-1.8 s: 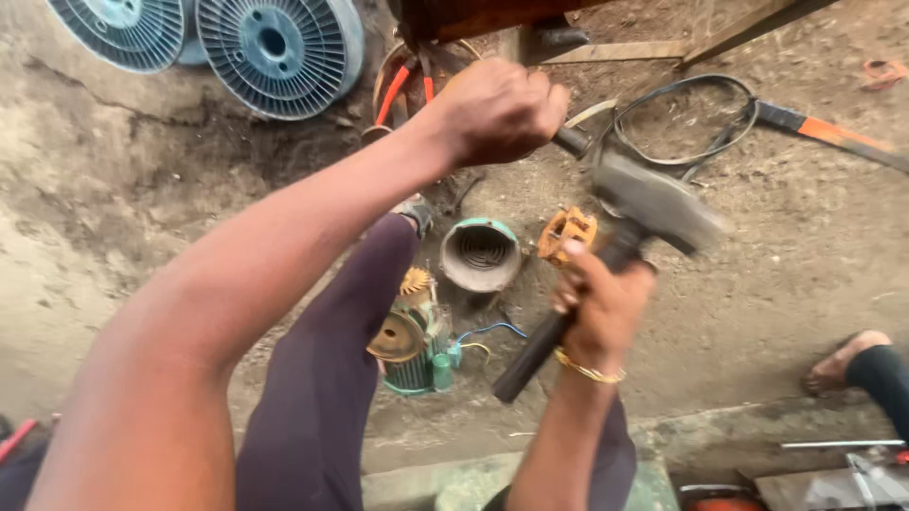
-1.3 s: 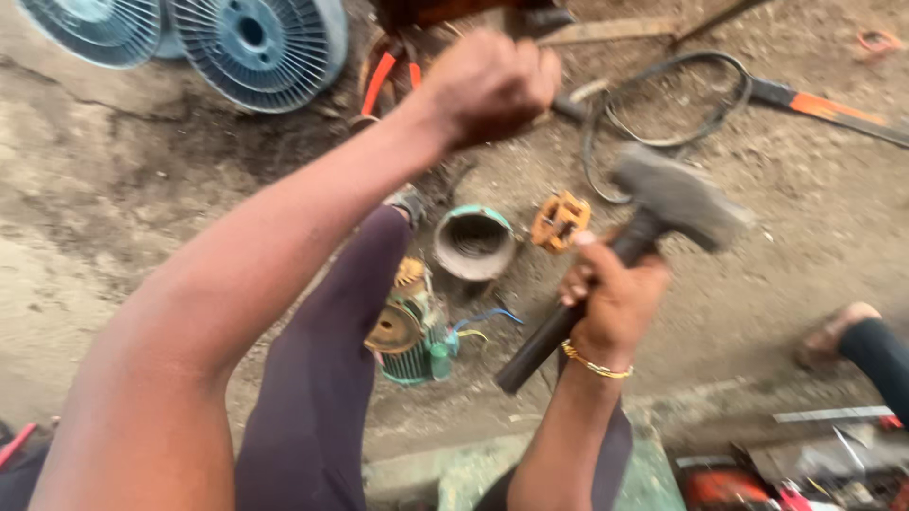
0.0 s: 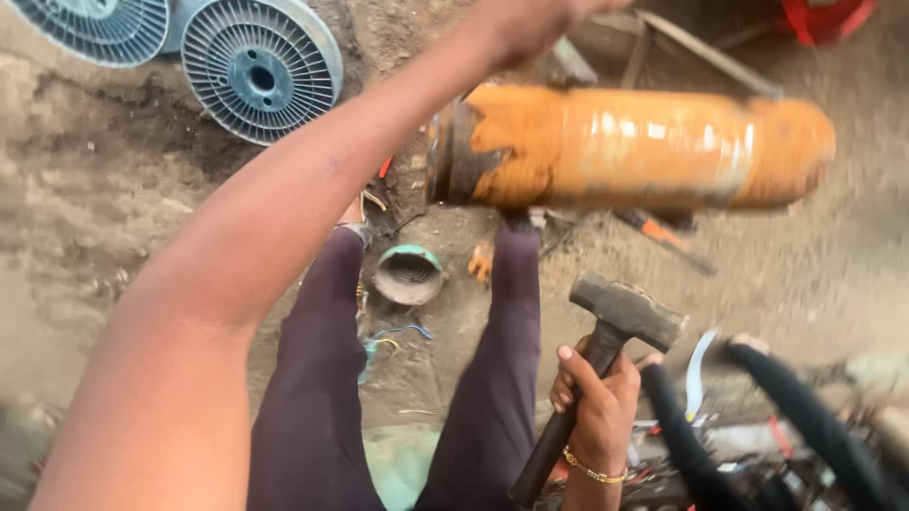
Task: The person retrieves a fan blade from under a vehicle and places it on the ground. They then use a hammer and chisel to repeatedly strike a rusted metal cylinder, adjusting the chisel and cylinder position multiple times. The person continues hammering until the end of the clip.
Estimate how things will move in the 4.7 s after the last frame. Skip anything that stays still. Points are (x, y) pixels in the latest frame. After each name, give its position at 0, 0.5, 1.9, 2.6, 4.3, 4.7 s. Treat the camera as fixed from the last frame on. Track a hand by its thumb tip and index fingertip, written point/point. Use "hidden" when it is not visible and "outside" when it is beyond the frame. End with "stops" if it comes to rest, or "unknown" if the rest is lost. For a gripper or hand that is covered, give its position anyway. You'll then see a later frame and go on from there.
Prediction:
sledge hammer with black handle: (601, 352) (687, 299) (699, 276) (715, 23) (705, 158) (593, 359)
steel chisel: (479, 162) outside (494, 6) (510, 8) hidden (486, 240)
right hand: (567, 350)/(580, 356) (647, 309)/(662, 312) (664, 284)/(675, 286) (683, 11)/(701, 3) (657, 157)/(682, 163) (564, 352)/(573, 354)

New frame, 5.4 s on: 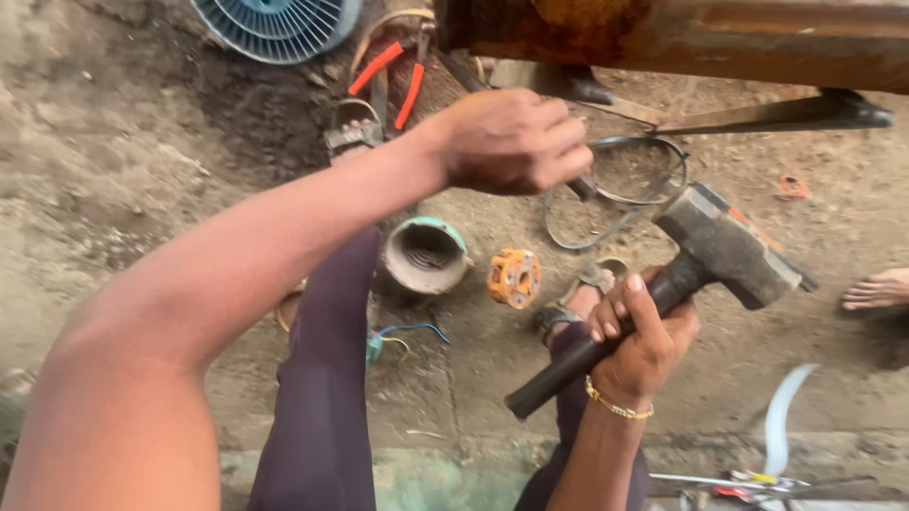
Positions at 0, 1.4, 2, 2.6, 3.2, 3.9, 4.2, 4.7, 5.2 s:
sledge hammer with black handle: (675, 284) (645, 317) (638, 303) (536, 210) (563, 219) stops
steel chisel: (518, 131) (526, 131) (480, 144) outside (397, 44) hidden hidden hidden hidden
left hand: (564, 161)/(541, 155) (562, 151)/(546, 144) (538, 186)/(529, 164) outside outside (425, 28)/outside (393, 16)/outside (398, 26)/outside (417, 21)/outside
right hand: (637, 280)/(642, 286) (598, 287)/(606, 298) (597, 289)/(607, 303) (511, 188)/(540, 178) (445, 138)/(466, 113) outside (400, 9)/outside (392, 55)/(413, 42) (421, 48)/(431, 20)

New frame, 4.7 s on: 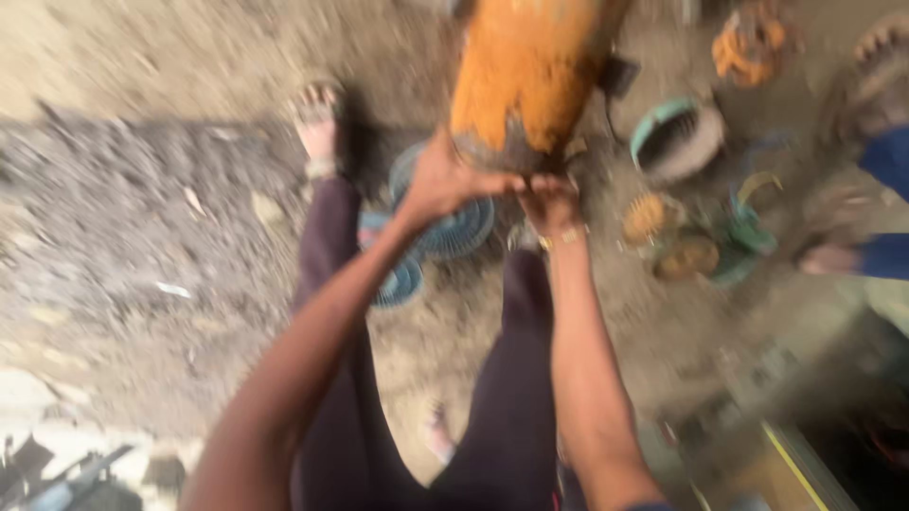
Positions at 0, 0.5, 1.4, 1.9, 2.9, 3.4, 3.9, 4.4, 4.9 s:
sledge hammer with black handle: outside outside outside outside outside outside outside (659, 225) (678, 266)
steel chisel: hidden hidden hidden hidden (512, 107) (459, 225) (475, 267) (517, 235) (551, 90)
left hand: (521, 186)/(481, 127) (518, 169)/(468, 127) (507, 170)/(481, 124) (497, 180)/(480, 141) (392, 225)/(369, 193) (479, 227)/(481, 235) (498, 272)/(492, 270) (584, 227)/(558, 246) (613, 75)/(590, 99)
right hand: (524, 175)/(515, 152) (529, 162)/(508, 143) (535, 165)/(521, 131) (531, 168)/(514, 133) (514, 112)/(524, 109) (576, 133)/(582, 123) unknown

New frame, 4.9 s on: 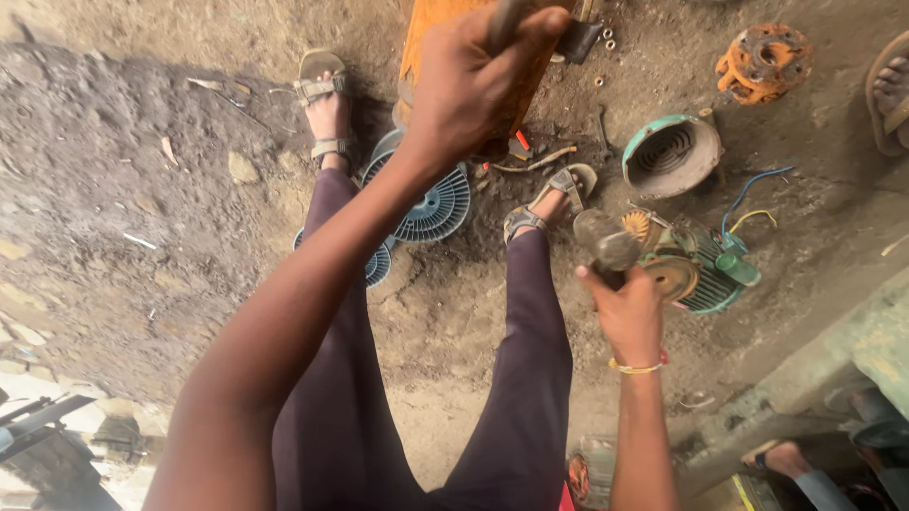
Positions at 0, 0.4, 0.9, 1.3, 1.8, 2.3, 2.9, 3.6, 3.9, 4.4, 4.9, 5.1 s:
sledge hammer with black handle: (611, 258) (706, 238) outside outside (662, 3) (758, 22) (528, 208) outside outside outside outside outside
steel chisel: (490, 43) (514, 92) (511, 105) (508, 89) (498, 117) (502, 93) (362, 56) outside outside (390, 4) outside outside
left hand: (553, 30)/(537, 64) (557, 84)/(539, 106) (553, 96)/(534, 120) (546, 92)/(517, 117) (549, 98)/(523, 117) (537, 80)/(524, 96) outside outside outside outside outside outside
right hand: (581, 269)/(598, 275) (664, 222)/(684, 235) (754, 60)/(766, 58) (791, 25)/(785, 3) (732, 25)/outside (697, 85)/(738, 104) (546, 223)/(564, 235) outside outside outside outside outside

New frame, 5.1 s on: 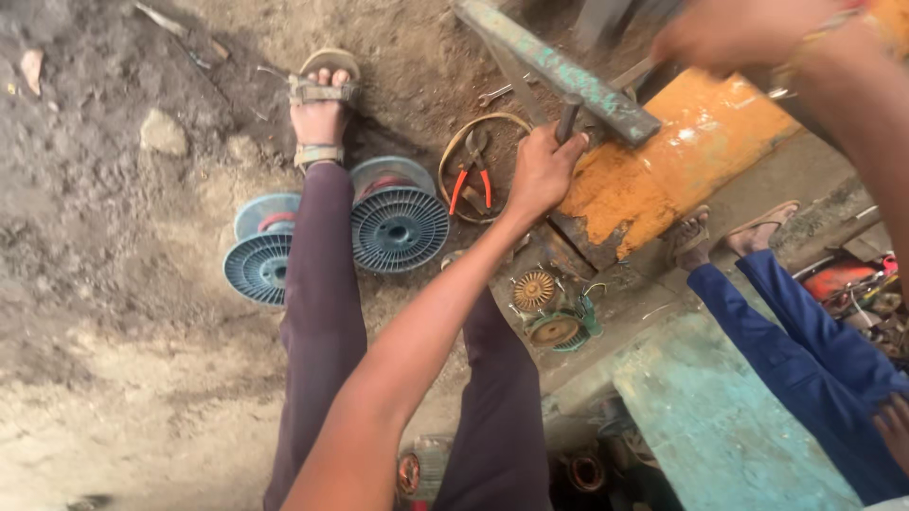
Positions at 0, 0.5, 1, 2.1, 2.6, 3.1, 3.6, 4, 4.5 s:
sledge hammer with black handle: (682, 28) (729, 182) (686, 417) (709, 300) (693, 289) (659, 284) (649, 291) (647, 287) (645, 298)
steel chisel: (558, 149) (544, 158) (630, 317) (585, 245) (584, 247) (580, 241) (573, 246) (574, 246) (582, 247)
left hand: (599, 123)/(584, 131) (597, 127)/(568, 145) (643, 321)/(654, 310) (602, 242)/(595, 239) (599, 244)/(595, 240) (591, 244)/(589, 238) (588, 244)/(585, 239) (586, 246)/(585, 240) (603, 245)/(597, 241)
right hand: (625, 64)/(644, 59) (671, 142)/(669, 128) (667, 397)/(675, 402) (691, 281)/(695, 291) (682, 269)/(685, 279) (646, 279)/(652, 284) (644, 287)/(650, 293) (642, 281)/(650, 291) (627, 291)/(635, 298)

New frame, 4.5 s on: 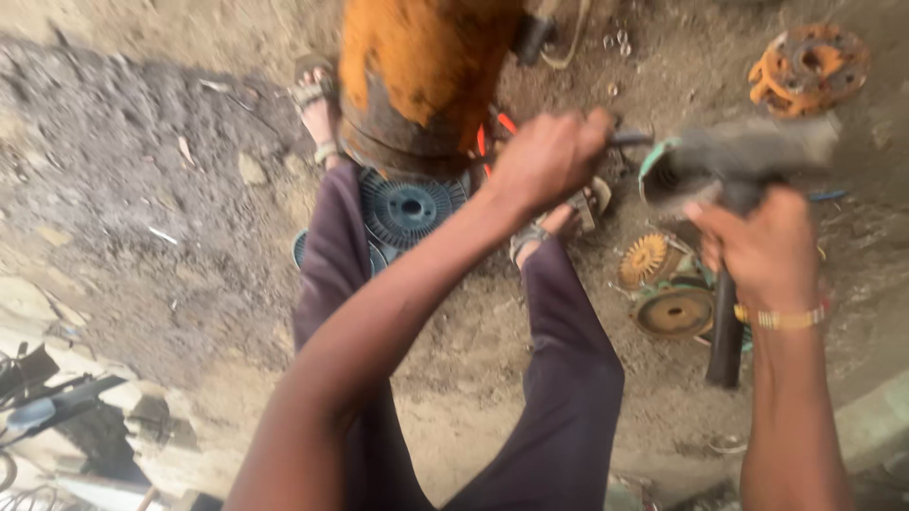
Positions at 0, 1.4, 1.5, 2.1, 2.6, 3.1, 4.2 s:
sledge hammer with black handle: (739, 213) (455, 59) outside outside outside outside (653, 252)
steel chisel: (561, 149) outside outside (403, 22) (400, 14) (393, 14) (172, 91)
left hand: (596, 136)/(590, 134) outside outside outside/(415, 3) outside outside (217, 111)/(244, 120)
right hand: (697, 208)/(715, 218) (413, 79)/(435, 90) outside outside outside outside (561, 242)/(594, 298)

